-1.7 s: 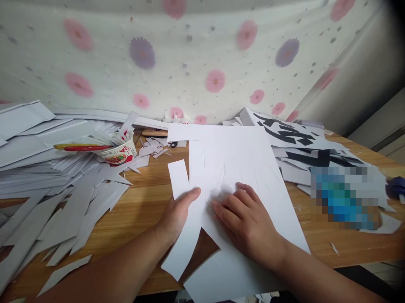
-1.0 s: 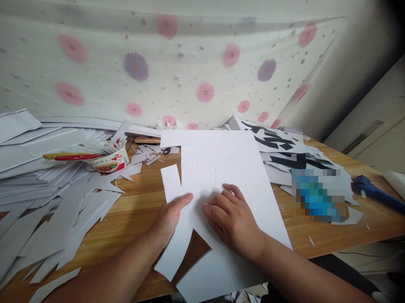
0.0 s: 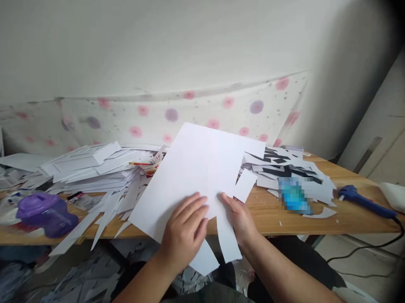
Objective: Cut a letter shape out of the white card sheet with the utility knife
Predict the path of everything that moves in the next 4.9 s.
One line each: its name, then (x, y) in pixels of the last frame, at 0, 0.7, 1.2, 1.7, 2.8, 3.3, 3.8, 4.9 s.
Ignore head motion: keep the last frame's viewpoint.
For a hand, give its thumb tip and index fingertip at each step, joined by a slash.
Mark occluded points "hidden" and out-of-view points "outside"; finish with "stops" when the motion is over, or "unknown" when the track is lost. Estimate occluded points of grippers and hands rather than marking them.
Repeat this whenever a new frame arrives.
white card sheet with cut-outs: (199, 183) (160, 182) (184, 206) (195, 219) (203, 216) (203, 216) (203, 216) hidden
black utility knife: (225, 182) (225, 182) (225, 182) (225, 185) (200, 194) (188, 197) (233, 185) (262, 197)
right hand: (222, 192)/(218, 187) (173, 244)/(170, 197) (214, 204)/(205, 198) (231, 186)/(229, 185) (205, 187)/(204, 190) (189, 215)/(189, 203) (230, 193)/(234, 191) (258, 200)/(261, 199)

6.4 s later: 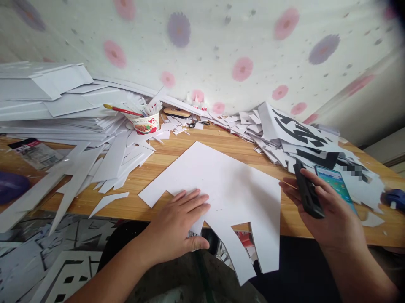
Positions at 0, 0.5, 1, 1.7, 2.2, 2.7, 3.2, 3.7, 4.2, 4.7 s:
white card sheet with cut-outs: (225, 192) (220, 190) (214, 186) (215, 186) (216, 187) (215, 189) stops
black utility knife: (308, 189) (287, 163) (245, 178) (237, 190) (236, 193) (234, 198) (240, 205) (248, 215) (254, 224) (250, 176)
left hand: (212, 250)/(211, 206) (198, 204)/(200, 197) (197, 203)/(202, 194) (197, 201)/(201, 192) (198, 203)/(202, 192) (198, 203)/(202, 191) (198, 202)/(201, 187) (198, 202)/(202, 187) (198, 201)/(202, 187) (195, 200)/(205, 189)
right hand: (313, 186)/(302, 171) (272, 164)/(274, 153) (222, 181)/(226, 172) (218, 189)/(213, 177) (215, 189)/(211, 180) (214, 191)/(207, 181) (218, 197)/(210, 186) (224, 206)/(216, 195) (229, 211)/(219, 202) (227, 178)/(224, 169)

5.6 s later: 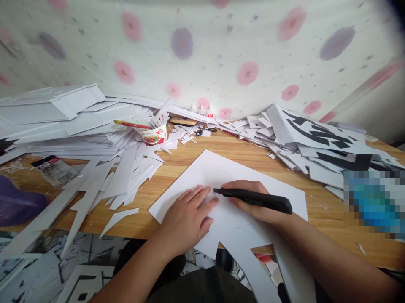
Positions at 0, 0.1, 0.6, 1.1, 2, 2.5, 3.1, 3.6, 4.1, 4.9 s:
white card sheet with cut-outs: (232, 205) (232, 205) (232, 204) (232, 205) (234, 206) (233, 203) (230, 214) (258, 247) (273, 248) (264, 249)
black utility knife: (254, 199) (253, 199) (269, 212) (290, 229) (295, 200) (282, 185) outside outside outside outside
left hand: (209, 218)/(217, 201) (209, 217)/(217, 200) (209, 216)/(216, 200) (210, 216)/(216, 199) (207, 213)/(213, 200) (245, 292)/(240, 283) outside/(223, 259) outside/(223, 265) outside/(231, 288) outside/(228, 266)
right hand: (231, 199)/(222, 190) (231, 200)/(222, 190) (241, 209)/(232, 199) (254, 222)/(244, 214) (262, 193)/(257, 175) (273, 179)/(272, 166) outside outside outside outside

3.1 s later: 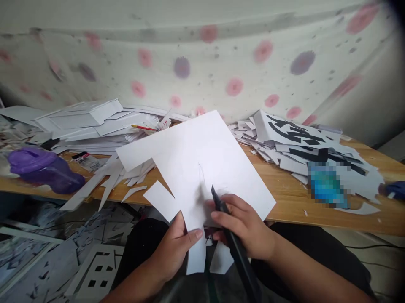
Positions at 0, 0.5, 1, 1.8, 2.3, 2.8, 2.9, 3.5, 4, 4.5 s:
white card sheet with cut-outs: (201, 177) (216, 193) (220, 190) (223, 199) (221, 201) (212, 188) (206, 186) (207, 188) (205, 184) (200, 190)
black utility knife: (232, 238) (216, 244) (233, 236) (217, 243) (214, 241) (283, 203) (289, 194) (270, 190) (264, 191) (245, 203)
left hand: (201, 229)/(199, 207) (199, 225)/(198, 208) (198, 231)/(201, 220) (199, 225)/(203, 213) (199, 227)/(202, 215) (186, 216)/(190, 207) (183, 212)/(187, 202) (179, 217)/(182, 201) (193, 206)/(198, 196) (195, 211)/(199, 209)
right hand: (217, 234)/(210, 218) (204, 240)/(196, 228) (217, 226)/(218, 210) (211, 238)/(204, 236) (211, 233)/(201, 231) (263, 184)/(268, 171) (262, 179)/(269, 168) (245, 180)/(252, 174) (242, 183)/(248, 177) (233, 197)/(235, 181)

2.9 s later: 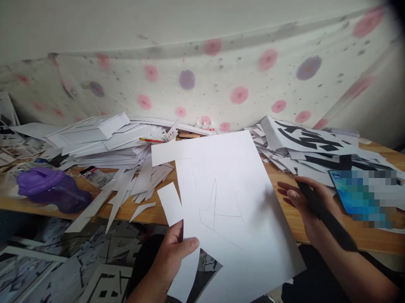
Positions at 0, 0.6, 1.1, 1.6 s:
black utility knife: (323, 212) (298, 206) (289, 208) (271, 224)
left hand: (202, 238)/(202, 222) (197, 244)/(197, 221) (213, 230)/(215, 214) (215, 235)/(216, 231)
right hand: (287, 193)/(292, 180) (266, 195)/(272, 187) (262, 198)/(267, 191) (255, 215)/(257, 198)

